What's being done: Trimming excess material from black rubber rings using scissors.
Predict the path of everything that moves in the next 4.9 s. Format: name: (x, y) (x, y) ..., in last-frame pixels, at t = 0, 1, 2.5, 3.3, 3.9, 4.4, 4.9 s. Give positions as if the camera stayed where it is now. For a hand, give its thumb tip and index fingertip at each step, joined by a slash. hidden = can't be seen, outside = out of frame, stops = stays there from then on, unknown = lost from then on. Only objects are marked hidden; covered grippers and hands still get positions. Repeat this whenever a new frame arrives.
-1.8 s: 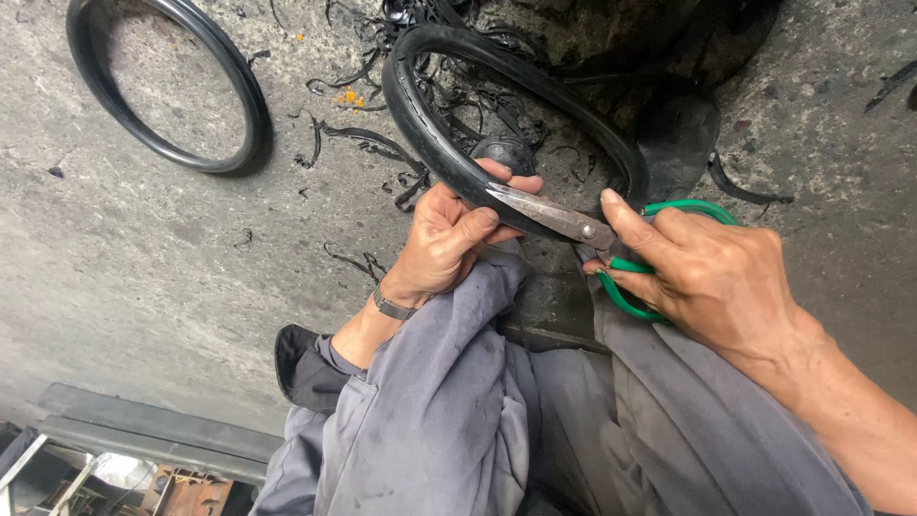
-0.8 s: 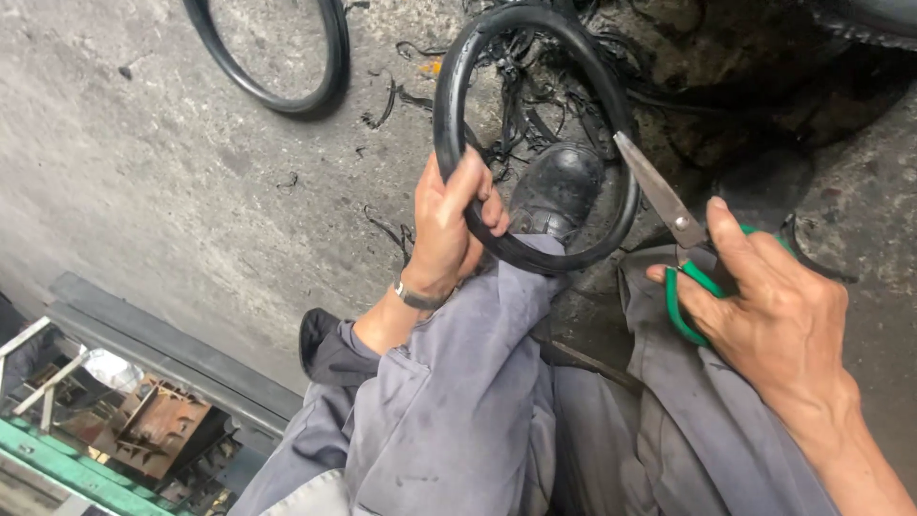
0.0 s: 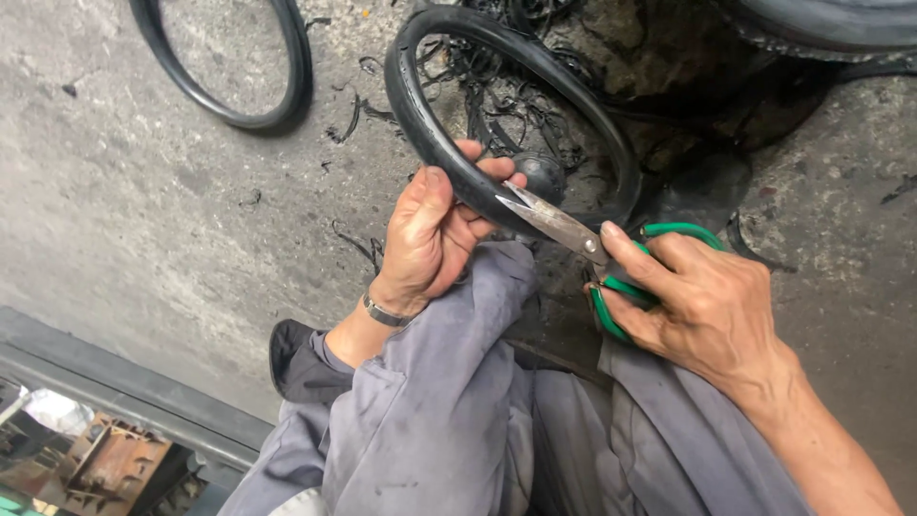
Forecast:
black rubber ring: (512, 126) (517, 123) (516, 111) (526, 145) (529, 131) (536, 135) (539, 136)
green-handled scissors: (592, 247) (606, 220) (600, 245) (625, 265) (606, 260) (602, 251) (618, 258)
left hand: (430, 171)/(473, 148) (451, 184)/(486, 161) (407, 151)/(457, 129) (445, 188)/(477, 139) (468, 194)/(486, 149) (481, 202)/(500, 155) (491, 202)/(505, 154)
right hand: (609, 290)/(608, 227) (599, 267)/(601, 244) (612, 287)/(613, 226) (625, 298)/(639, 241) (614, 301)/(626, 237) (614, 292)/(616, 231) (616, 297)/(637, 235)

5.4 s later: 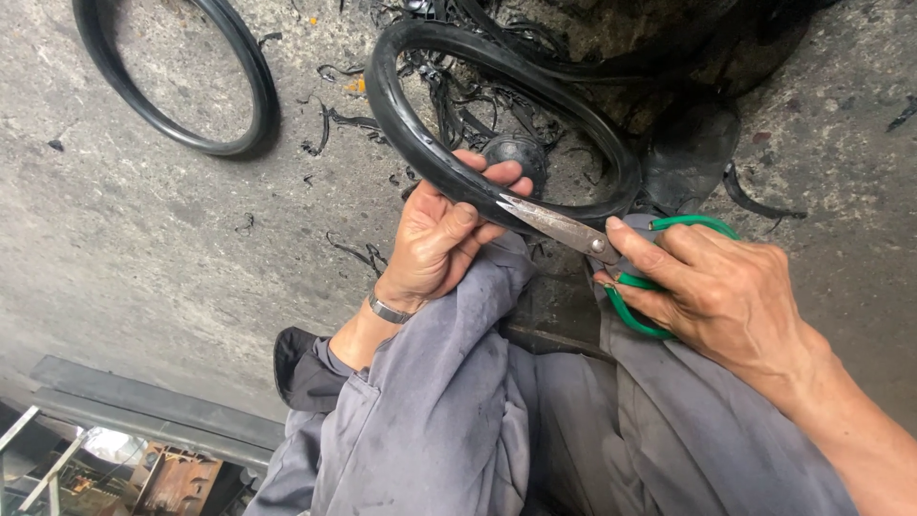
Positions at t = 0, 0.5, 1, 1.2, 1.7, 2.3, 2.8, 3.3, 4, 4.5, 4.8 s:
green-handled scissors: (598, 245) (597, 246) (599, 245) (600, 243) (614, 212) (607, 258) (610, 264) (605, 255) (604, 248) stops
left hand: (469, 207)/(479, 157) (481, 213)/(492, 164) (489, 213)/(498, 164) (492, 213)/(502, 163) (524, 230)/(532, 183) (438, 212)/(464, 167) (411, 193)/(446, 151) (436, 203)/(462, 157) (458, 205)/(476, 157) (469, 208)/(484, 164) (480, 213)/(496, 166)
right hand: (621, 295)/(616, 221) (617, 293)/(613, 222) (621, 289)/(609, 227) (622, 290)/(615, 222) (604, 261)/(630, 193) (619, 300)/(622, 234) (631, 308)/(624, 238) (626, 298)/(620, 230) (631, 294)/(618, 227) (628, 293)/(615, 227) (625, 292)/(610, 224)

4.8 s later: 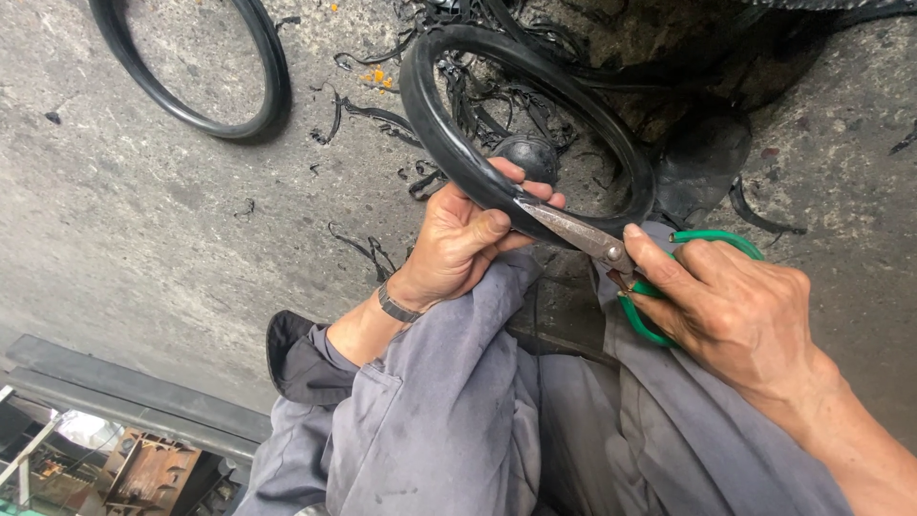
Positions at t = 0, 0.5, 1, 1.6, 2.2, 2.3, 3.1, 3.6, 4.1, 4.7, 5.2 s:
black rubber ring: (527, 136) (535, 136) (546, 147) (523, 144) (526, 138) (525, 136) (528, 133) (539, 135) (552, 137) (522, 162) (458, 119)
green-handled scissors: (615, 252) (616, 249) (617, 252) (635, 274) (630, 274) (631, 270) (626, 259) (629, 254) (625, 245) (621, 266) (617, 266)
left hand: (500, 216)/(517, 169) (527, 222)/(542, 176) (533, 231)/(551, 166) (449, 190)/(474, 150) (462, 191)/(486, 150) (463, 190)/(486, 149) (490, 195)/(506, 154) (519, 206)/(534, 163) (547, 216)/(563, 180) (444, 167)/(488, 124) (432, 198)/(454, 143)
right hand: (636, 301)/(627, 235) (635, 300)/(631, 229) (633, 302)/(634, 230) (642, 313)/(652, 247) (644, 319)/(651, 252) (647, 318)/(653, 249) (644, 308)/(643, 243) (645, 309)/(644, 236) (637, 302)/(638, 227) (634, 313)/(636, 247) (633, 311)/(632, 242)

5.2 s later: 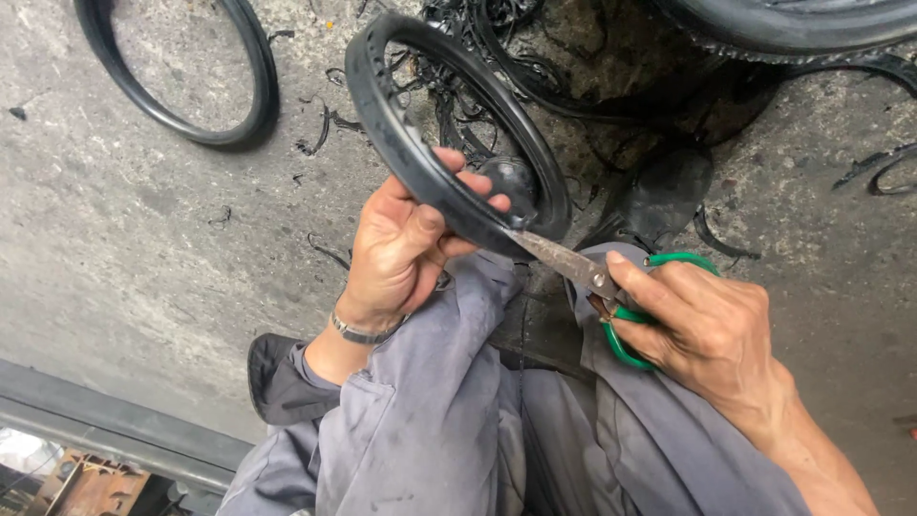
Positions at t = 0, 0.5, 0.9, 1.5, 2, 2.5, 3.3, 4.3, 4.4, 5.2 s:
black rubber ring: (458, 135) (473, 132) (469, 128) (476, 126) (479, 121) (503, 143) (502, 125) (508, 129) stops
green-handled scissors: (599, 280) (609, 264) (599, 262) (598, 261) (599, 259) (589, 244) (621, 271) (609, 266) stops
left hand: (432, 208)/(453, 157) (394, 157)/(471, 133) (429, 178)/(463, 141) (440, 182)/(466, 148) (459, 188)/(480, 151) (528, 245)/(538, 217) (475, 193)/(502, 158) (510, 214)/(524, 171) (518, 221)/(532, 181) (466, 174)/(494, 133)
right hand: (612, 322)/(614, 257) (609, 289)/(618, 243) (620, 296)/(612, 240) (610, 307)/(610, 242) (612, 306)/(611, 243) (600, 296)/(601, 229) (623, 307)/(637, 251) (614, 313)/(624, 247) stops

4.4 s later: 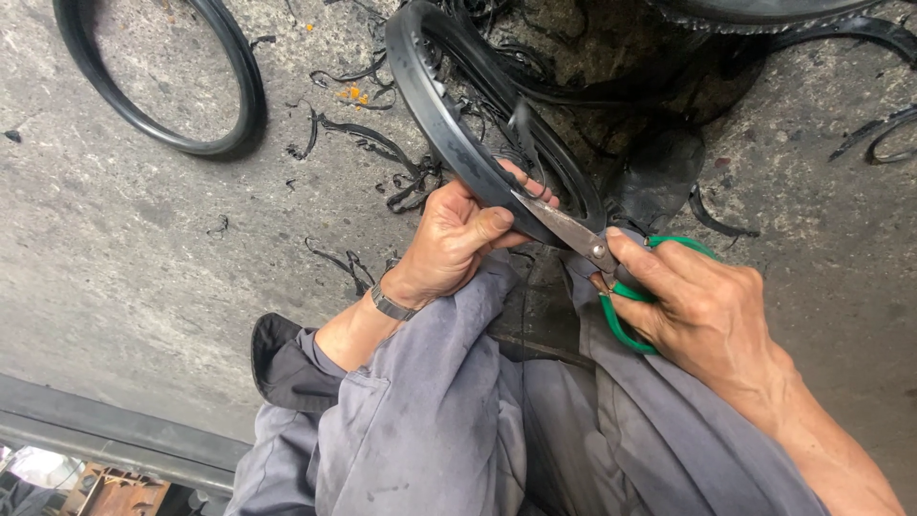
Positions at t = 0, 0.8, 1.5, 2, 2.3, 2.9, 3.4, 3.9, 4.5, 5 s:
black rubber ring: (496, 123) (493, 125) (468, 109) (487, 119) (480, 106) (498, 111) (502, 114) (517, 131) (500, 127) (506, 128)
green-handled scissors: (599, 251) (603, 251) (597, 257) (584, 241) (587, 239) (597, 244) (598, 239) (596, 230) (636, 253) (607, 252)
left hand: (507, 213)/(520, 172) (452, 168)/(479, 125) (454, 187)/(472, 146) (498, 217)/(511, 181) (481, 196)/(495, 154) (511, 213)/(521, 170) (536, 223)/(549, 181) (564, 257)/(577, 236) (428, 155)/(459, 114) (457, 172)/(480, 128)
right hand: (606, 296)/(612, 230) (609, 292)/(619, 231) (607, 303)/(609, 237) (592, 283)/(597, 222) (588, 275)/(601, 219) (599, 283)/(611, 227) (599, 280)/(611, 228) (594, 271)/(611, 216) (627, 285)/(648, 229) (610, 292)/(622, 233)

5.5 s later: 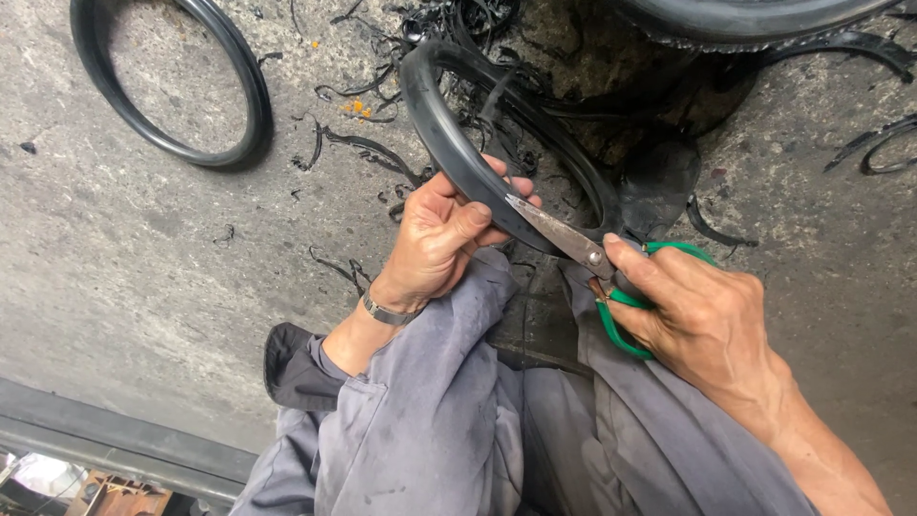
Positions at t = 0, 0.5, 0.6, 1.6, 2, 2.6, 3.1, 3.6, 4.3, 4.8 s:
black rubber ring: (509, 148) (533, 166) (533, 170) (513, 163) (490, 152) (474, 185) (440, 166) (435, 193) (470, 225) (469, 222)
green-handled scissors: (596, 258) (595, 248) (597, 250) (595, 256) (621, 253) (588, 272) (600, 266) (629, 239) (616, 167) (604, 137)
left hand: (482, 206)/(498, 164) (537, 256)/(554, 220) (514, 229)/(532, 186) (541, 262)/(566, 234) (497, 236)/(514, 190) (396, 228)/(429, 152) (331, 231)/(370, 190) (310, 261)/(361, 237) (312, 258)/(357, 253) (343, 282)/(386, 226)
right hand: (608, 305)/(610, 238) (593, 286)/(610, 229) (595, 287)/(613, 230) (592, 293)/(608, 237) (605, 288)/(631, 228) (596, 313)/(600, 252) (599, 307)/(615, 247) (610, 280)/(643, 215) (592, 213)/(622, 140) (580, 178)/(595, 96)

